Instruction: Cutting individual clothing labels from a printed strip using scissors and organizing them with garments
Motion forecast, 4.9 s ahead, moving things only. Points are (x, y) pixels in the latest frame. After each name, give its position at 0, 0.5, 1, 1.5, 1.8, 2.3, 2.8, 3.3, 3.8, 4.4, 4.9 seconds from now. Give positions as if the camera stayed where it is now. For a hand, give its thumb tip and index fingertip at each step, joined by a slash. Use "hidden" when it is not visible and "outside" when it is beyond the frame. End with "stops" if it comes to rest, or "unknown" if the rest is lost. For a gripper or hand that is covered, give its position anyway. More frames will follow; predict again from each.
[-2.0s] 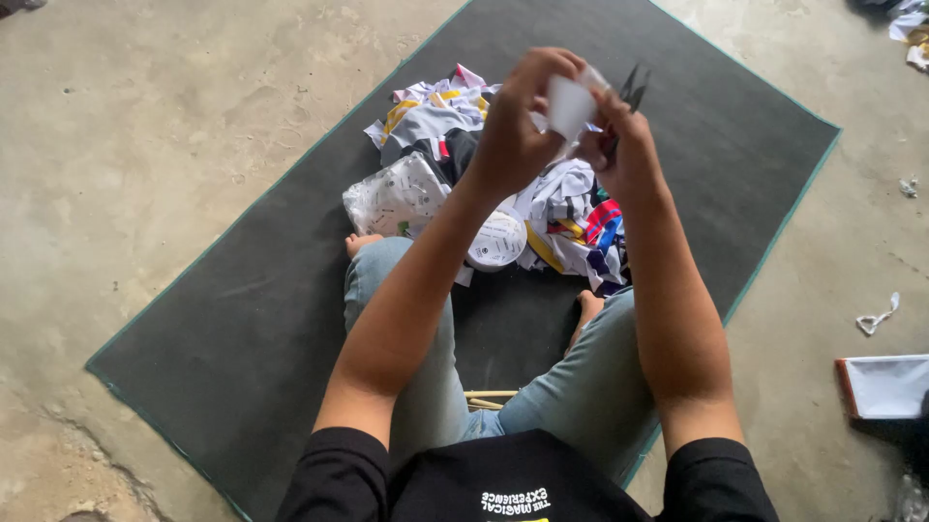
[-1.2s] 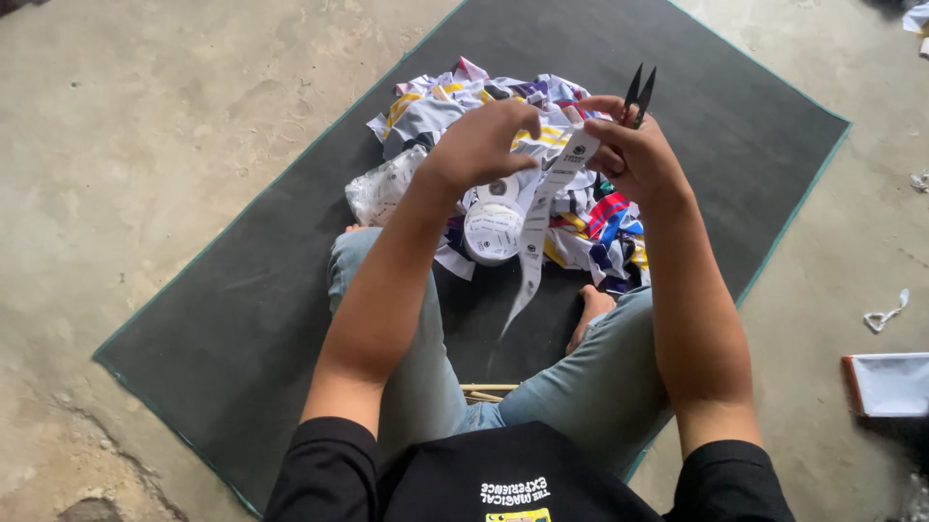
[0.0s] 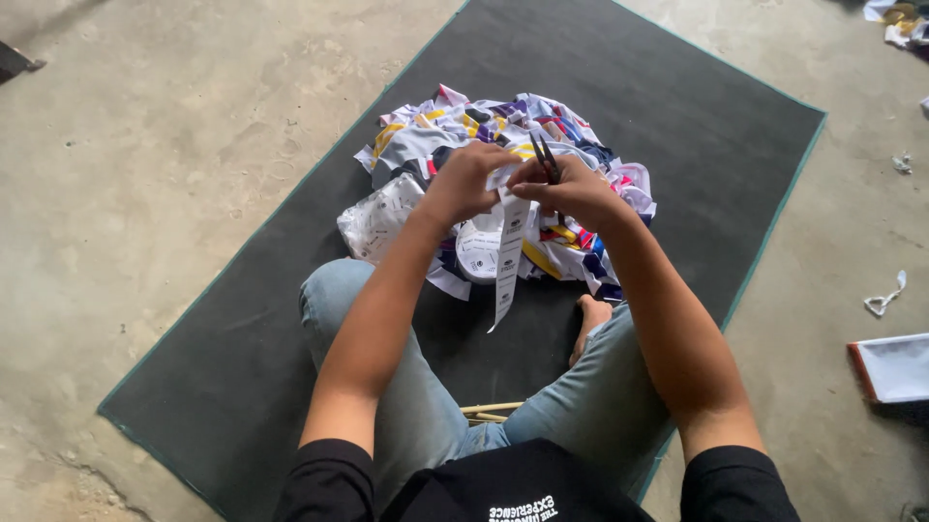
black thread snips: (547, 164) (530, 181) (550, 185) (677, 120) (605, 134) (537, 177) (549, 167) (596, 135) (574, 144) (593, 144) (574, 155)
white printed label strip: (512, 232) (502, 205) (476, 169) (484, 118) (510, 183) (508, 207) (510, 198) (528, 179) (516, 184) (497, 156) (500, 165)
left hand: (508, 191)/(522, 162) (492, 158)/(507, 151) (398, 110)/(412, 97) (333, 111)/(344, 95) (448, 191)/(435, 174) (524, 181)/(520, 182) (521, 173)/(520, 171) (534, 203)/(533, 189) (530, 186)/(529, 167) (511, 161)/(500, 124) (508, 160)/(499, 109)
right hand: (516, 193)/(512, 183) (500, 209)/(495, 199) (519, 220)/(508, 227) (637, 136)/(622, 142) (572, 153)/(563, 137) (510, 207)/(501, 183) (519, 194)/(507, 153) (559, 157)/(550, 132) (543, 171)/(541, 148) (587, 148)/(574, 133) (570, 165)/(578, 151)

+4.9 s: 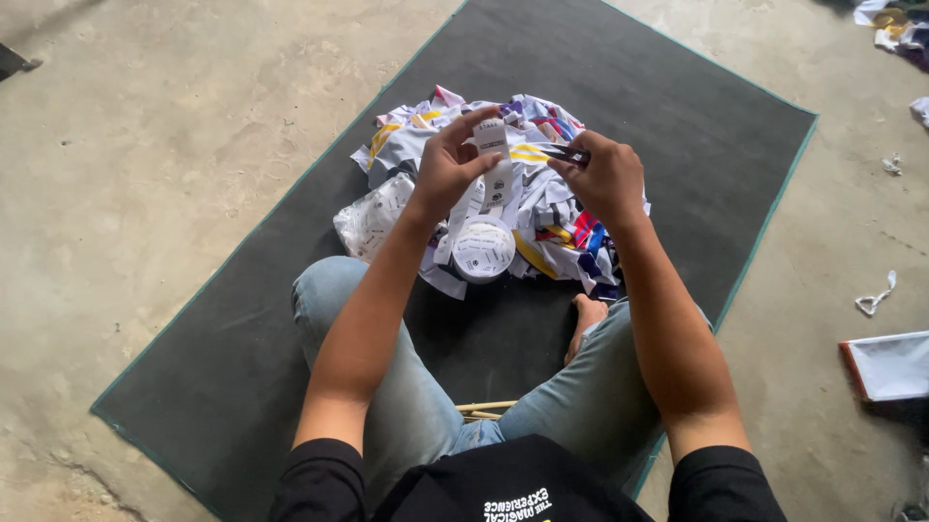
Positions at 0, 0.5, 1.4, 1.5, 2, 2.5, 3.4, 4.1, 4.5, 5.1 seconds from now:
black thread snips: (566, 154) (555, 156) (549, 163) (549, 163) (549, 163) (549, 163) (545, 164) stops
white printed label strip: (493, 162) (513, 175) stops
left hand: (501, 158)/(492, 107) (522, 184)/(522, 123) (521, 187)/(525, 127) stops
right hand: (563, 163)/(570, 149) (557, 152)/(560, 147) (552, 153)/(555, 150) (552, 155)/(555, 146) (552, 151)/(555, 141) (552, 150)/(555, 141) (546, 148)/(550, 137) stops

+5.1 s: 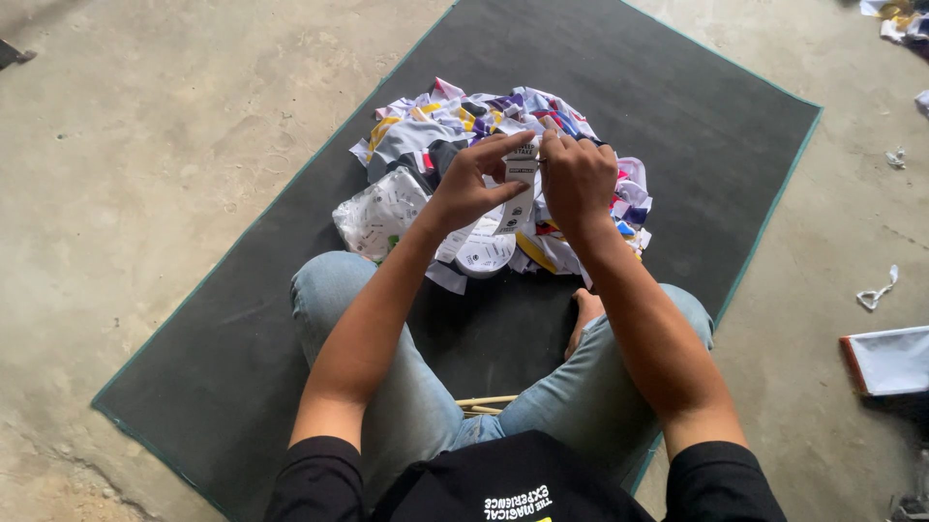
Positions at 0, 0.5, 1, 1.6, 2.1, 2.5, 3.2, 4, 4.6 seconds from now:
black thread snips: (540, 160) (569, 142) (539, 157) (545, 179) (516, 234) (526, 210) (586, 101) (591, 106) (563, 122)
white printed label strip: (518, 175) (509, 158) (493, 138) (457, 208) (447, 177) (438, 188) (522, 144) (527, 143) (514, 150)
small white clothing label: hidden hidden (504, 192) (529, 202) (494, 252) hidden hidden hidden hidden
left hand: (526, 186)/(532, 124) (519, 174)/(520, 112) (505, 157)/(499, 103) (495, 133)/(502, 121) (461, 109)/(465, 102) (468, 115)/(472, 111) (518, 178)/(519, 183) (520, 169)/(519, 167) (519, 151)/(490, 150)
right hand: (544, 148)/(550, 136) (543, 135)/(545, 137) (505, 177)/(514, 177) (526, 199)/(535, 198) (501, 242)/(508, 244) (505, 216)/(511, 218) (547, 127)/(521, 107) (549, 127)/(529, 109) (532, 149)/(513, 132)

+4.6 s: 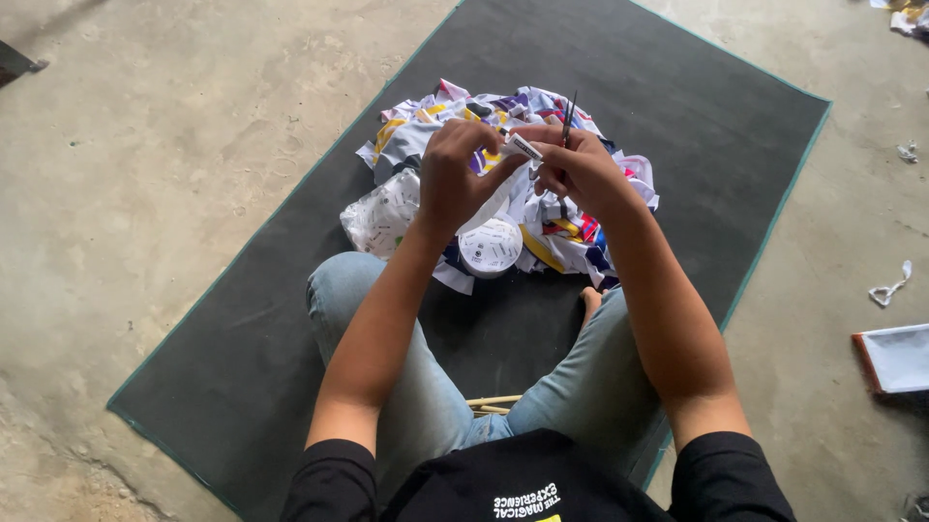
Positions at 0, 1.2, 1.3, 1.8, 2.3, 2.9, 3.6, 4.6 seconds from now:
black thread snips: (568, 125) (562, 146) (563, 147) (568, 146) (568, 147) (567, 148) (563, 151) (546, 158)
white printed label strip: (520, 154) (503, 162) (504, 159) (509, 159) (511, 164) (510, 164) (510, 169) (498, 200)
left hand: (525, 155)/(496, 154) (507, 150)/(510, 147) (514, 150)/(515, 145) (517, 151)/(520, 138) (521, 153)/(521, 142) (519, 152)/(519, 144) (519, 153)/(519, 148) (511, 158)/(517, 154)
right hand: (538, 151)/(518, 135) (517, 154)/(521, 143) (521, 150)/(525, 144) (526, 143)/(529, 140) (528, 144)/(530, 141) (529, 148)/(530, 144) (527, 147)/(528, 148) (525, 163)/(521, 154)

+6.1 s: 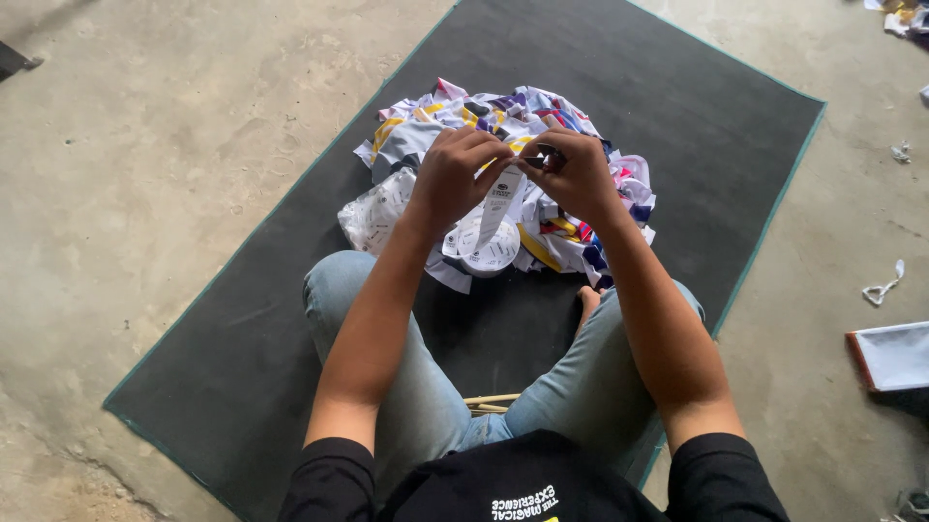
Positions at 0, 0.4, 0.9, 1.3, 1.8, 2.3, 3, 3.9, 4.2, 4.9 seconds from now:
black thread snips: (546, 158) (546, 157) (558, 150) (547, 158) (562, 153) (563, 147) (562, 155) (553, 151) (537, 166) (536, 169)
white printed label strip: (501, 194) (503, 194) (506, 181) (507, 190) (511, 182) (512, 182) (508, 160) (504, 168) (512, 177) (515, 184)
left hand: (509, 158)/(515, 153) (510, 160)/(514, 153) (504, 157)/(508, 154) (507, 160)/(511, 154) (505, 153)/(510, 147) (517, 156)/(521, 121) (514, 152)/(519, 123) (502, 161)/(515, 115) (511, 174)/(528, 128) (512, 177)/(528, 131)
right hand: (522, 165)/(520, 160) (523, 164)/(523, 159) (527, 154)/(527, 145) (521, 162)/(523, 157) (526, 157)/(529, 154) (527, 154)/(529, 149) (523, 155)/(525, 145) (547, 154)/(546, 153) (540, 167)/(545, 166) (538, 162)/(543, 169)

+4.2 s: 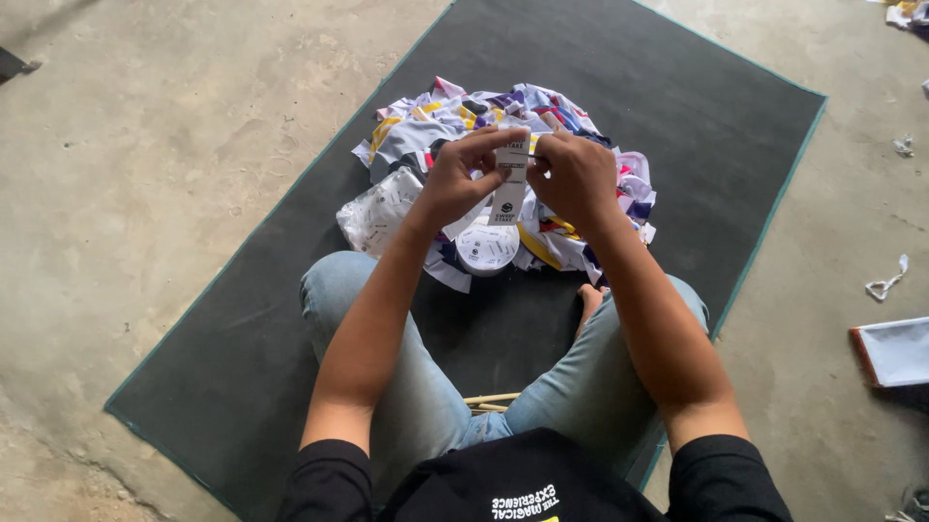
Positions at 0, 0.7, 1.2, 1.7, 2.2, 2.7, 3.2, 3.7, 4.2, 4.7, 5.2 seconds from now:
black thread snips: (534, 164) (534, 168) (534, 166) (532, 166) (530, 165) (529, 165) (530, 167) (559, 141) (548, 150) (530, 160) (529, 161)
right hand: (538, 165)/(543, 164) (535, 160)/(541, 168) (541, 159)/(544, 166) (532, 157)/(538, 163) (529, 154)/(538, 161) (530, 155)/(539, 160) (529, 156)/(536, 162) (541, 144)/(557, 152) (545, 154)/(559, 160) (534, 154)/(537, 156) (534, 153)/(534, 156)

